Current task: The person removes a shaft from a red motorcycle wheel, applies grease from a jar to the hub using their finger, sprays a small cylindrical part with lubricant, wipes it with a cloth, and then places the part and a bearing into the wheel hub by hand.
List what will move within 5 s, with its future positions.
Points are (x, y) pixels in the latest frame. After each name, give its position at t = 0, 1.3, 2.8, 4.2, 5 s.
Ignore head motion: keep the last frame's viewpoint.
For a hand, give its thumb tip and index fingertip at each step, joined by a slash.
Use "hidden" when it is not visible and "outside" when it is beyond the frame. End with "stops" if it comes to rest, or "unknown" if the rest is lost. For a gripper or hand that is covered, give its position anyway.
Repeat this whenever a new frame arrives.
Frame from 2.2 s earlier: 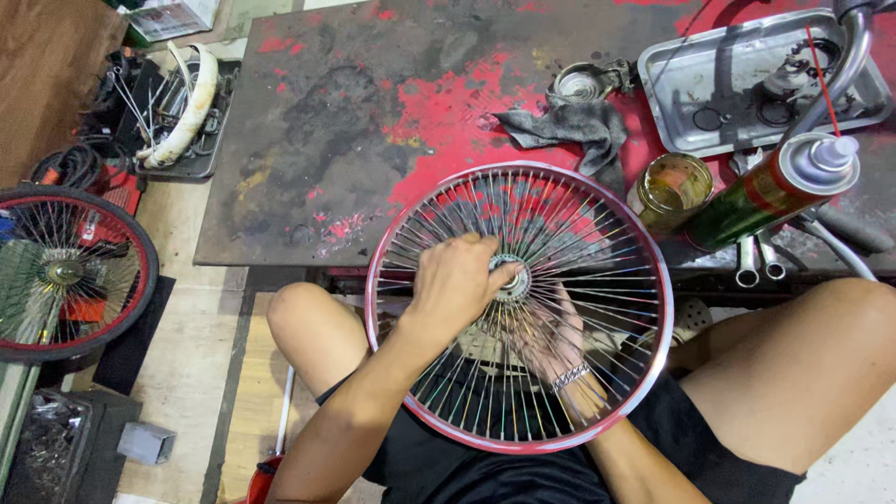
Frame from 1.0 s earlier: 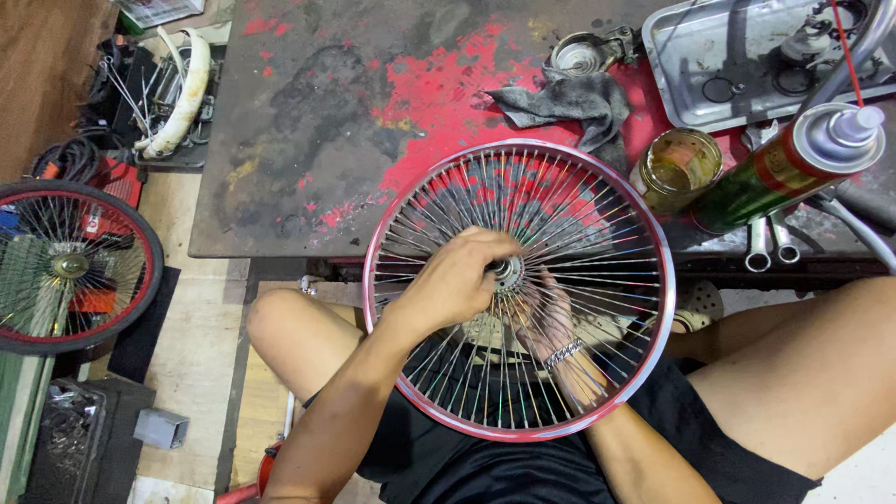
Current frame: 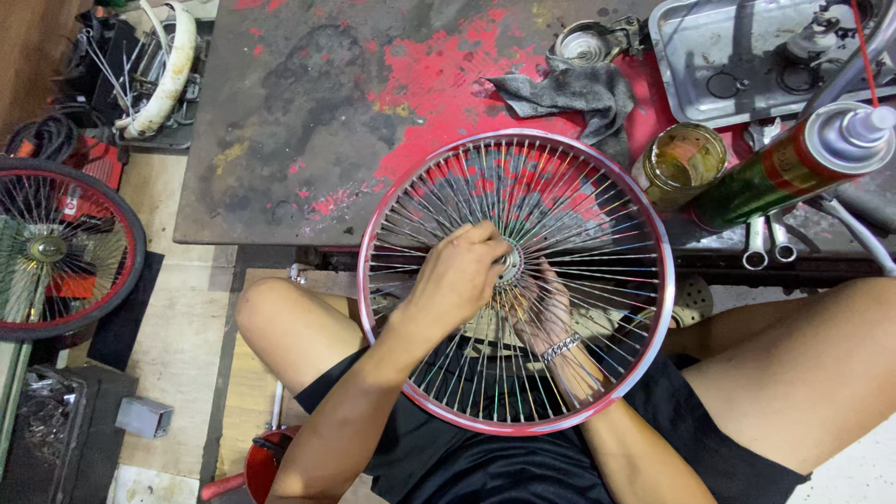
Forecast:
left hand: (502, 266)/(508, 250) (504, 266)/(509, 244) (505, 259)/(491, 247) (509, 266)/(484, 250) (539, 119)/(542, 79)

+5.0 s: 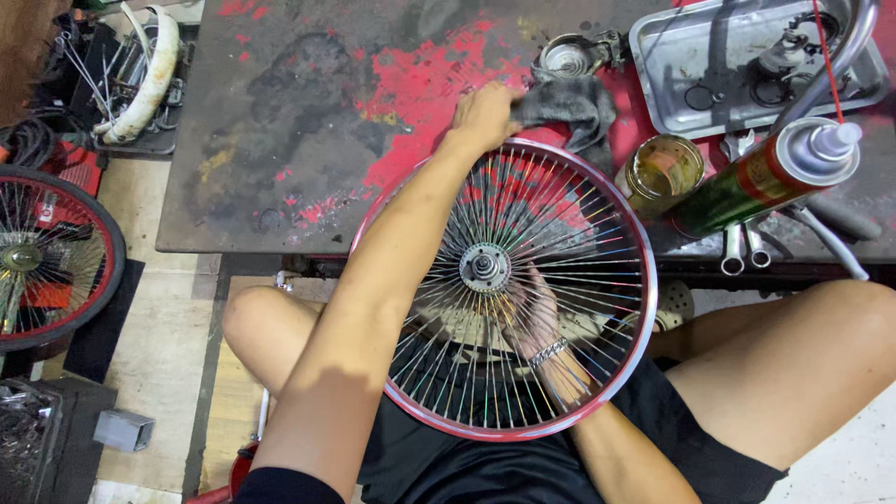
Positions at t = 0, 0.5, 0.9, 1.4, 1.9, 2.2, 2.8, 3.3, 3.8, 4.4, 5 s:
dirty gray cloth: (570, 106) (422, 232) (413, 258) (450, 262) (312, 144) (332, 173) stops
left hand: (520, 128)/(522, 88) (482, 273)/(480, 249) (483, 266)/(475, 253) (458, 238)/(450, 239) (314, 139)/(291, 128) (475, 251)/(457, 231) (484, 295)/(493, 290) (487, 274)/(489, 264) (488, 271)/(481, 259) (484, 276)/(495, 270) (470, 269)/(486, 263)

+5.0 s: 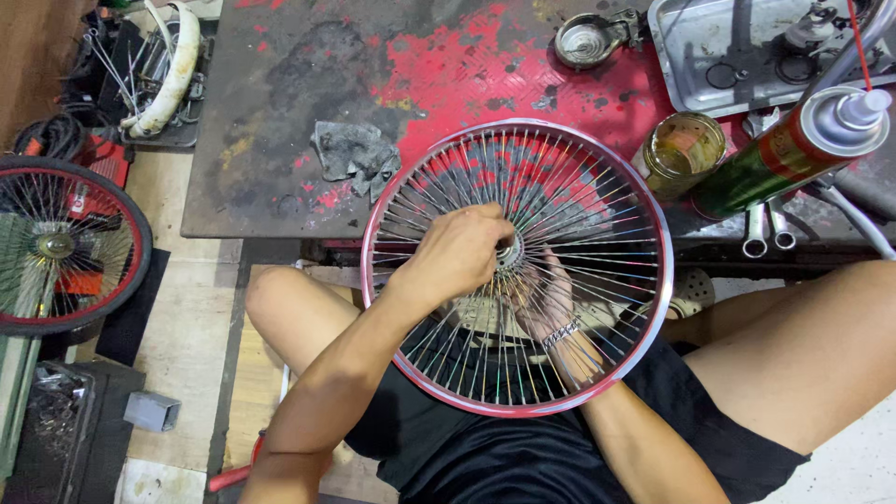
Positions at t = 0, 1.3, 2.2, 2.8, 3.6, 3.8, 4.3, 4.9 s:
left hand: (489, 249)/(505, 243) (513, 268)/(521, 256) (500, 257)/(506, 246) (508, 254)/(509, 234) (512, 245)/(492, 230) (495, 252)/(509, 242) (505, 249)/(505, 232) (504, 248)/(507, 231)

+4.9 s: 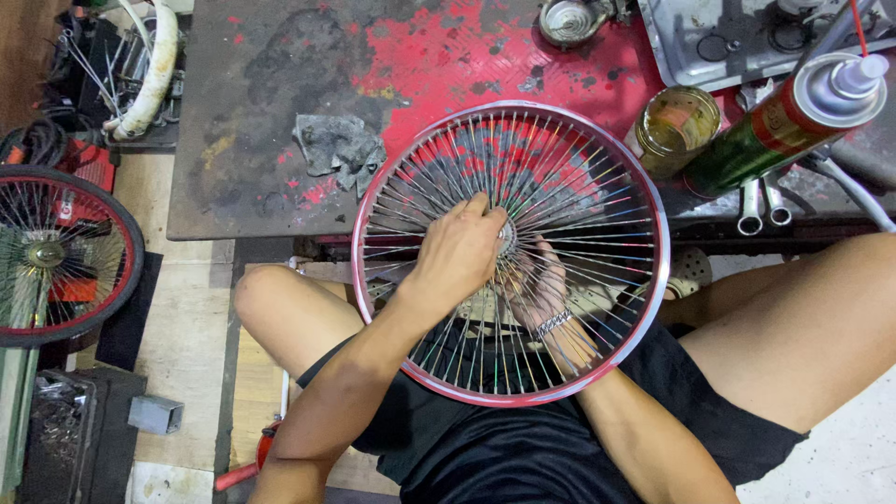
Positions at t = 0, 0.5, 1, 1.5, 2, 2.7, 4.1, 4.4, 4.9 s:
left hand: (496, 240)/(498, 222) (503, 238)/(489, 223) (506, 236)/(491, 217) (513, 247)/(511, 230) (508, 246)/(505, 228) (486, 240)/(491, 229) (485, 249)/(503, 238) (495, 243)/(491, 227) (492, 238)/(488, 225)

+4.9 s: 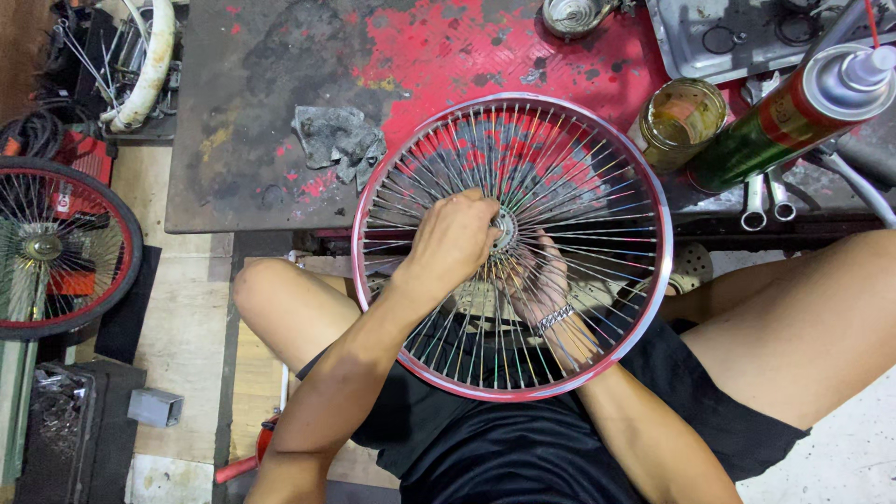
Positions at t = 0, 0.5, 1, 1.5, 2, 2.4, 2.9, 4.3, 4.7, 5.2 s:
left hand: (494, 232)/(491, 219) (494, 228)/(488, 217) (495, 233)/(490, 218) (497, 236)/(498, 213) (488, 236)/(507, 227) (484, 232)/(495, 226) (494, 230)/(489, 218) (494, 228)/(490, 220) (480, 226)/(502, 220) (500, 222)/(478, 225)

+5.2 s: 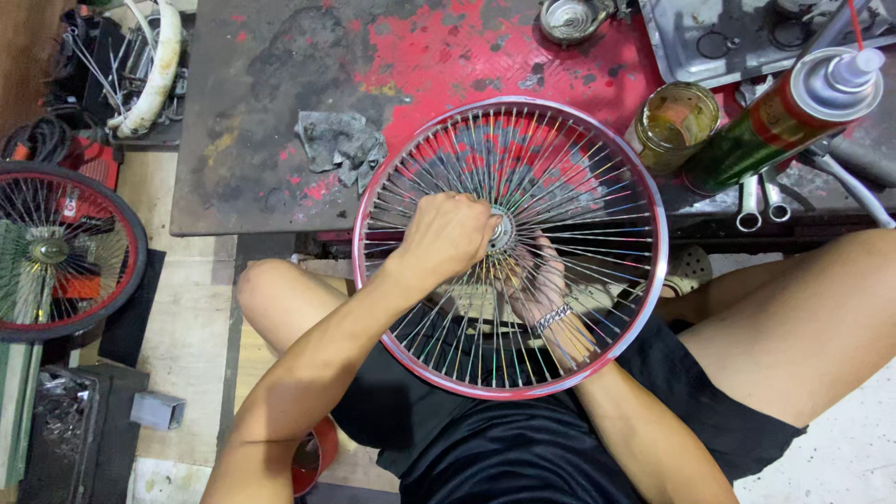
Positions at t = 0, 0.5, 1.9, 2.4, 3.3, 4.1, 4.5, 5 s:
left hand: (498, 223)/(477, 226) (500, 224)/(476, 219) (472, 231)/(495, 224) (486, 230)/(491, 224) (477, 228)/(499, 216) (494, 229)/(485, 221) (491, 230)/(476, 225) (505, 212)/(475, 225)

